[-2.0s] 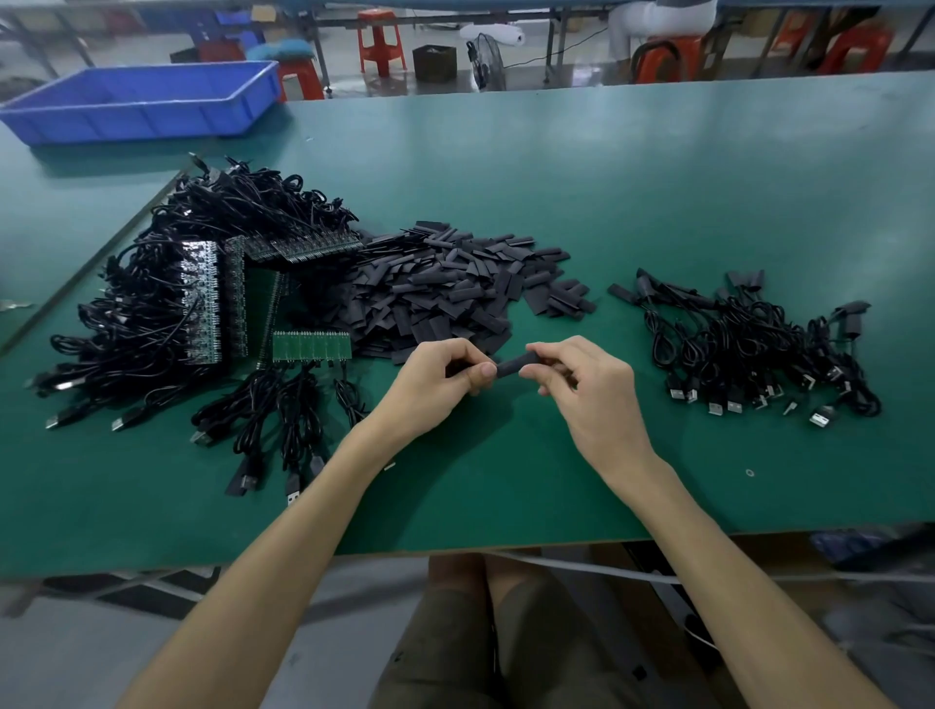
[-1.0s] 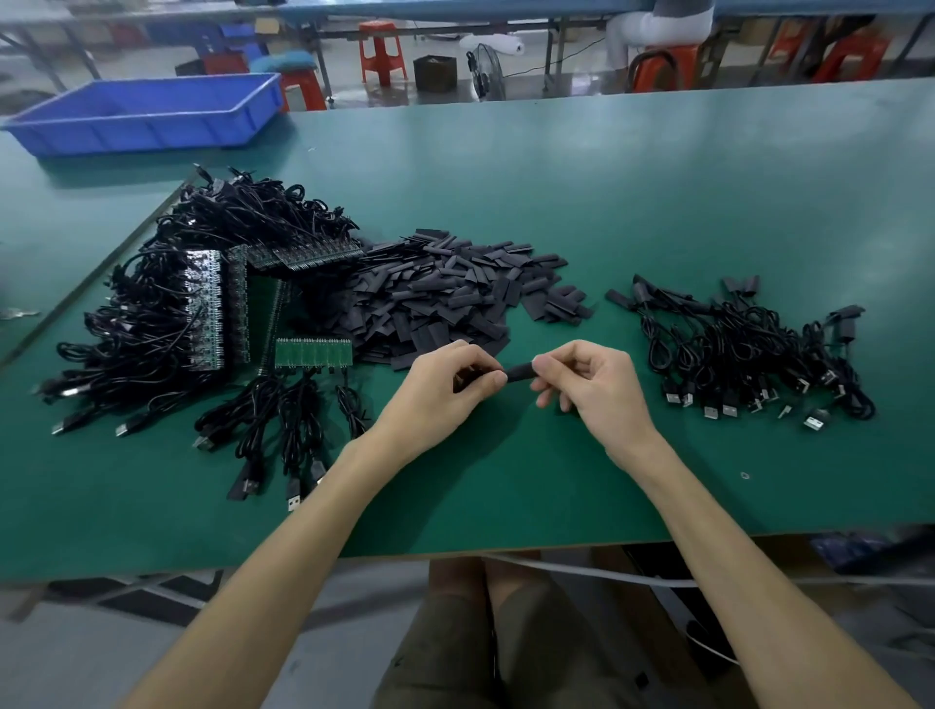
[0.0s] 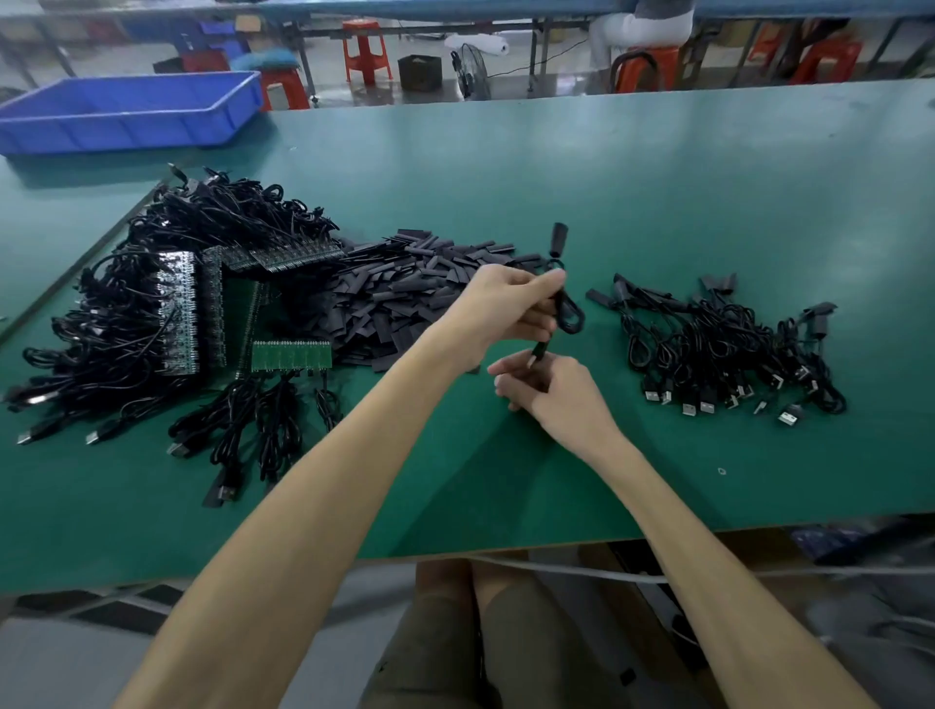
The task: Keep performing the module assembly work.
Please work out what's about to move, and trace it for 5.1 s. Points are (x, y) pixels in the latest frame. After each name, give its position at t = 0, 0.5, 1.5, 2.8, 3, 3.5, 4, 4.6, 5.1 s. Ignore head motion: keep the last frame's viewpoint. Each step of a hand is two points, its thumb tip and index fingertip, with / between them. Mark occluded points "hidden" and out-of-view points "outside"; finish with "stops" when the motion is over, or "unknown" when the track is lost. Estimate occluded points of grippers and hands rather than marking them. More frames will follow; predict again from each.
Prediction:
black USB cable with sleeved module: (561, 300) (629, 337) stops
green circuit board strip with cables: (267, 411) (267, 411) (267, 411) (436, 421) (442, 425) (443, 431) (441, 435) (287, 421) (287, 421)
black USB cable with green module: hidden hidden hidden hidden hidden hidden (480, 406) (461, 412) (427, 447)
left hand: (559, 278)/(551, 310) (607, 325)/(599, 336) (434, 321)/(442, 313) (493, 376)/(493, 368) (494, 374)/(491, 372) (489, 368)/(493, 361) (463, 355)/(470, 352) (416, 336)/(422, 328) (485, 341)/(486, 346)
right hand: (499, 380)/(494, 375) (526, 392)/(536, 401) (505, 383)/(493, 378) (497, 383)/(513, 384) (496, 383)/(517, 383) (498, 379)/(519, 381) (499, 373)/(513, 377) (512, 366)/(519, 365) (520, 359)/(514, 344)

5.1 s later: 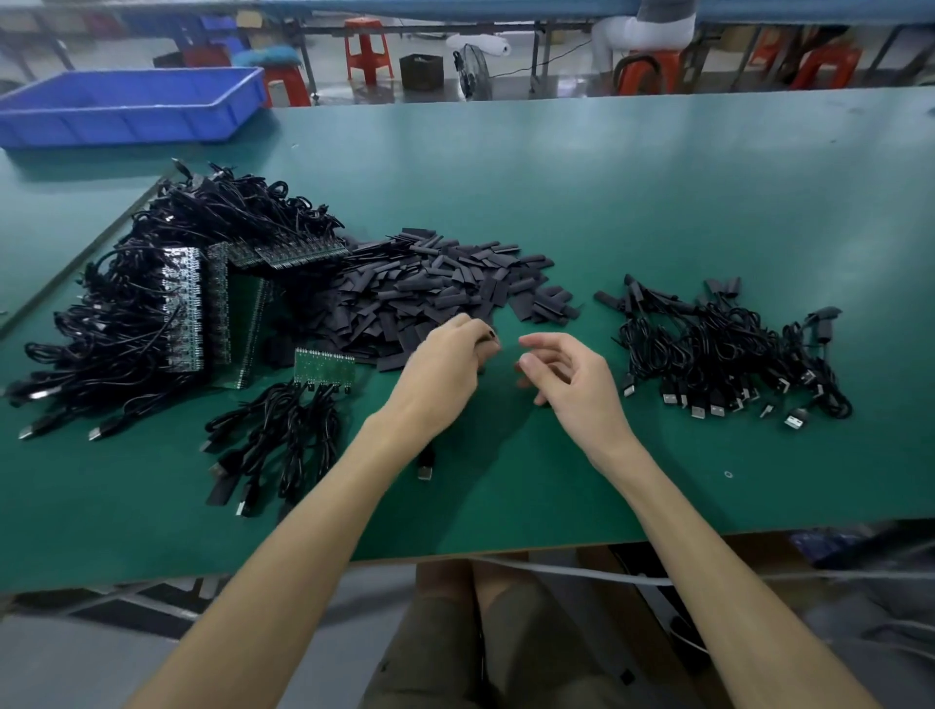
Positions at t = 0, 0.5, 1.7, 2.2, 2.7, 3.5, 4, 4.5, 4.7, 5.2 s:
black USB cable with green module: (431, 446) (406, 434) (441, 447) (448, 444) (448, 442) (462, 427) (413, 437) (407, 444) (401, 447) (398, 450)
black heat-shrink sleeve: hidden hidden (530, 355) (536, 347) (539, 346) (535, 349) (522, 366) (513, 373) (510, 378) (513, 381)
left hand: (490, 340)/(491, 346) (478, 326)/(470, 314) (524, 361)/(516, 371) (522, 357)/(516, 372) (527, 357)/(522, 368) (486, 356)/(501, 358) (462, 361)/(475, 357) (453, 369)/(471, 367) (452, 373)/(470, 374) (453, 375)/(469, 378)
right hand: (525, 359)/(520, 344) (525, 367)/(520, 354) (528, 360)/(530, 361) (533, 351)/(535, 351) (533, 354)/(533, 348) (536, 357)/(531, 343) (520, 370)/(511, 352) (514, 379)/(502, 360) (509, 383)/(499, 364) (504, 387)/(500, 372)

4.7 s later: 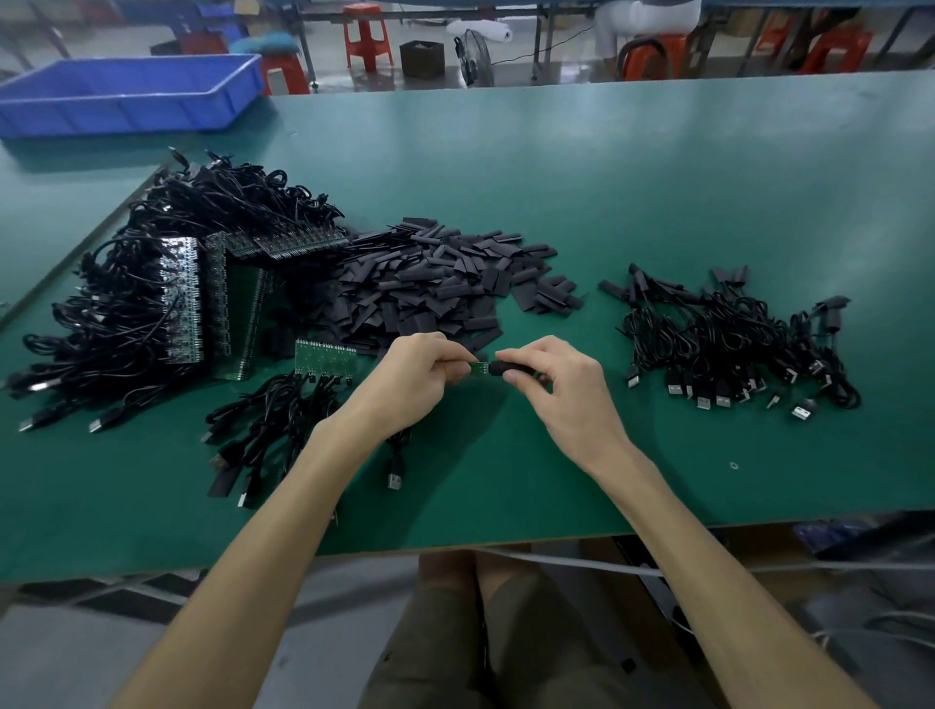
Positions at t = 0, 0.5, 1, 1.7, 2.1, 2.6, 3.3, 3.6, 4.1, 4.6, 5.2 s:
black USB cable with green module: (402, 439) (399, 441) (397, 440) (402, 456) (408, 448) (418, 445) (436, 446) (437, 447) (438, 441) stops
black heat-shrink sleeve: (511, 368) (515, 372) (508, 378) (507, 383) (507, 389) (515, 376) (521, 366) (517, 372) (515, 375) (516, 383) (513, 386)
left hand: (453, 364)/(471, 364) (454, 365)/(471, 369) (448, 367)/(468, 373) (472, 377)/(486, 384) (486, 382)/(476, 382) (487, 368)/(485, 373) (487, 363)/(484, 386) (490, 367)/(485, 388) (493, 370)/(494, 380) (486, 380)/(489, 385) (486, 383)/(488, 393)
right hand: (511, 374)/(500, 355) (506, 378)/(502, 363) (498, 386)/(491, 363) (496, 390)/(492, 366) (493, 396)/(488, 373) (501, 375)/(495, 372) (506, 376)/(506, 363) (510, 380)/(508, 364) (503, 378)/(504, 368) (499, 390)/(499, 375) (495, 393)/(494, 376)

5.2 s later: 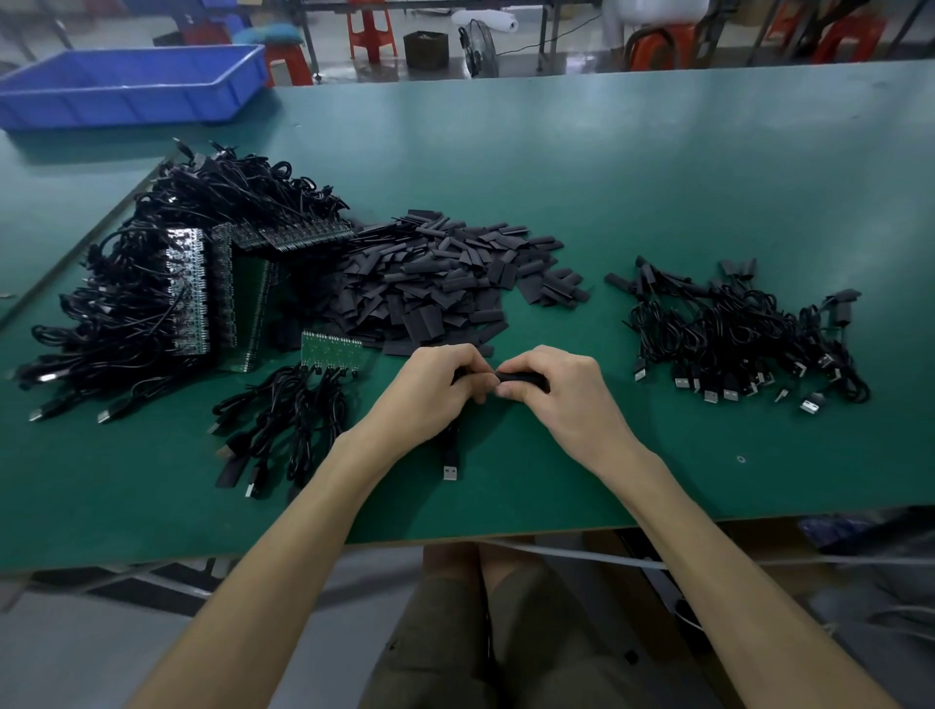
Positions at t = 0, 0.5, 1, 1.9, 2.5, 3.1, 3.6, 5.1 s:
green circuit board strip with cables: (299, 399) (299, 399) (299, 399) (299, 399) (299, 399) (299, 399) (299, 399) (405, 394)
black USB cable with green module: (449, 431) (457, 419) (457, 418) (446, 429) (484, 359) (604, 291) (639, 323) (639, 323)
black heat-shrink sleeve: (519, 379) (512, 357) (510, 353) (508, 355) (543, 332) (626, 232) (647, 271) hidden
left hand: (491, 376)/(493, 385) (492, 363)/(487, 375) (491, 361)/(486, 375) (493, 365)/(487, 374) (502, 368)/(484, 359) (615, 271)/(591, 297) (600, 314)/(608, 322) (471, 367)/(469, 364)
right hand: (500, 386)/(499, 369) (515, 361)/(523, 344) (522, 355)/(526, 338) (524, 360)/(519, 337) (562, 327)/(563, 333) (513, 364)/(512, 355) (530, 376)/(540, 383) (499, 366)/(496, 356)

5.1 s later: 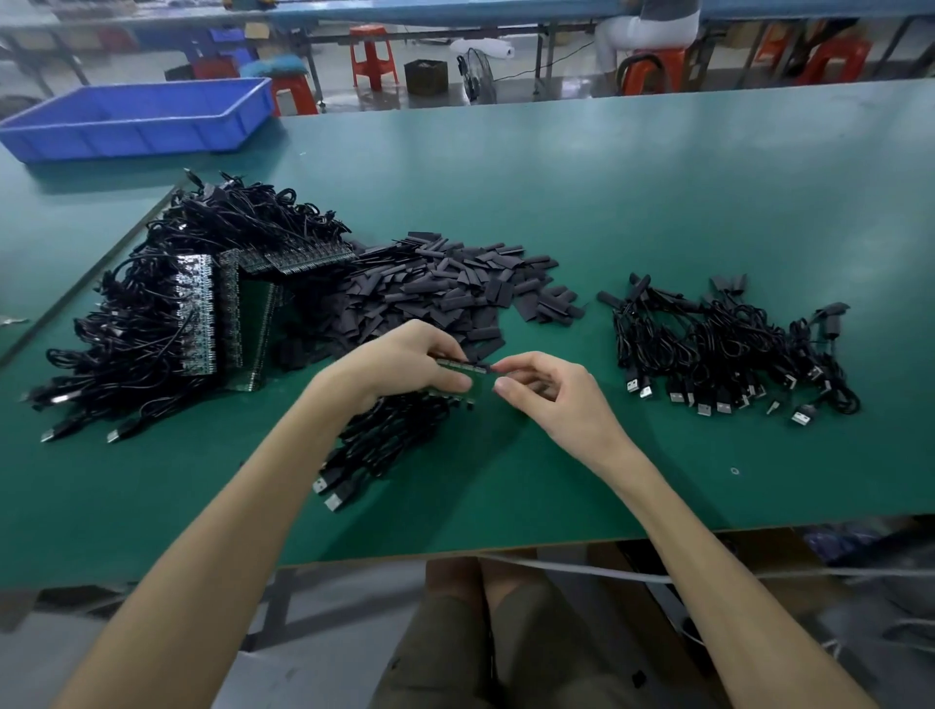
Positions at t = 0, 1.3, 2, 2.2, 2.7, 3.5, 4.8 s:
green circuit board strip with cables: (406, 414) (433, 434) (295, 411) stops
black USB cable with green module: hidden (487, 411) (439, 443) (484, 402) (397, 437) (404, 450) (412, 447)
black heat-shrink sleeve: hidden hidden hidden hidden hidden (515, 385) (533, 378)
left hand: (470, 385)/(468, 382) (471, 371)/(469, 371) (516, 381)/(504, 370) (520, 382)/(518, 385) (425, 353)/(439, 350) (484, 373)/(484, 382) (478, 373)/(493, 372)
right hand: (497, 384)/(495, 375) (512, 384)/(525, 388) (516, 369)/(523, 370) (524, 361)/(528, 363) (473, 405)/(478, 364) (532, 370)/(519, 378) (520, 388)/(518, 365)

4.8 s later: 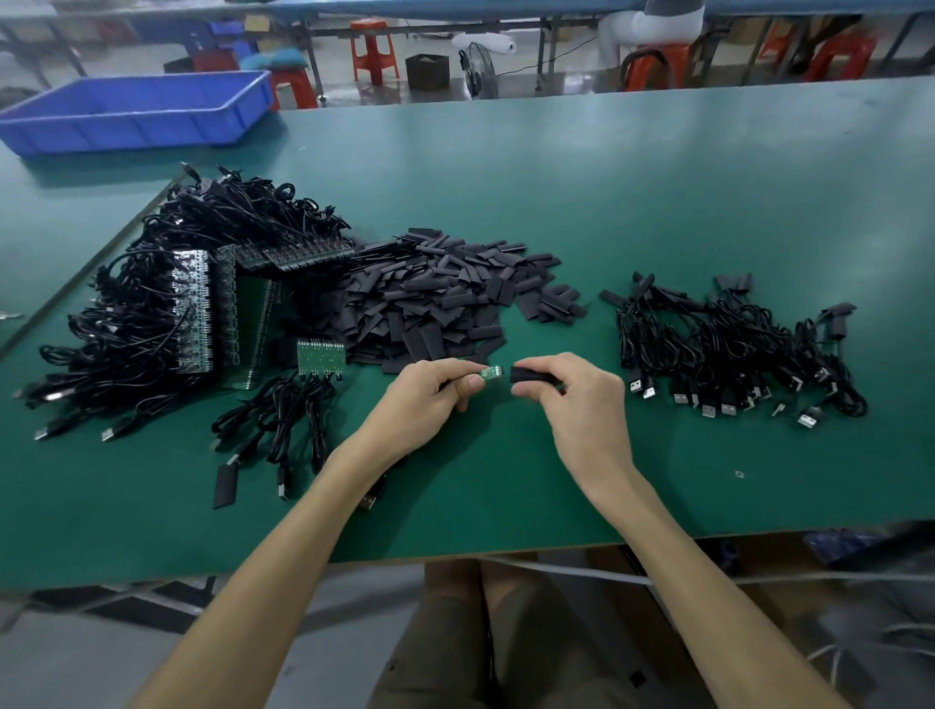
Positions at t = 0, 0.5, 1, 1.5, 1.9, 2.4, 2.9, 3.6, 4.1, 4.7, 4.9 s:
black USB cable with green module: (409, 446) (490, 383) (488, 388) (483, 386) (467, 392) stops
black heat-shrink sleeve: (533, 377) (529, 383) (520, 389) (519, 391) (508, 393) (510, 383) (526, 381) (527, 387) stops
left hand: (477, 371)/(492, 371) (475, 377)/(490, 374) (448, 381)/(485, 379) (472, 384)/(480, 390) (487, 395)/(485, 405) (488, 393)/(487, 382) (484, 387)/(488, 379) (486, 392)/(491, 382) (490, 383)/(496, 401) stops
right hand: (520, 387)/(518, 363) (524, 387)/(517, 375) (515, 396)/(504, 381) (500, 397)/(502, 374) (498, 400)/(494, 377) (505, 384)/(495, 383) (511, 385)/(504, 374) (507, 394)/(503, 380) stops

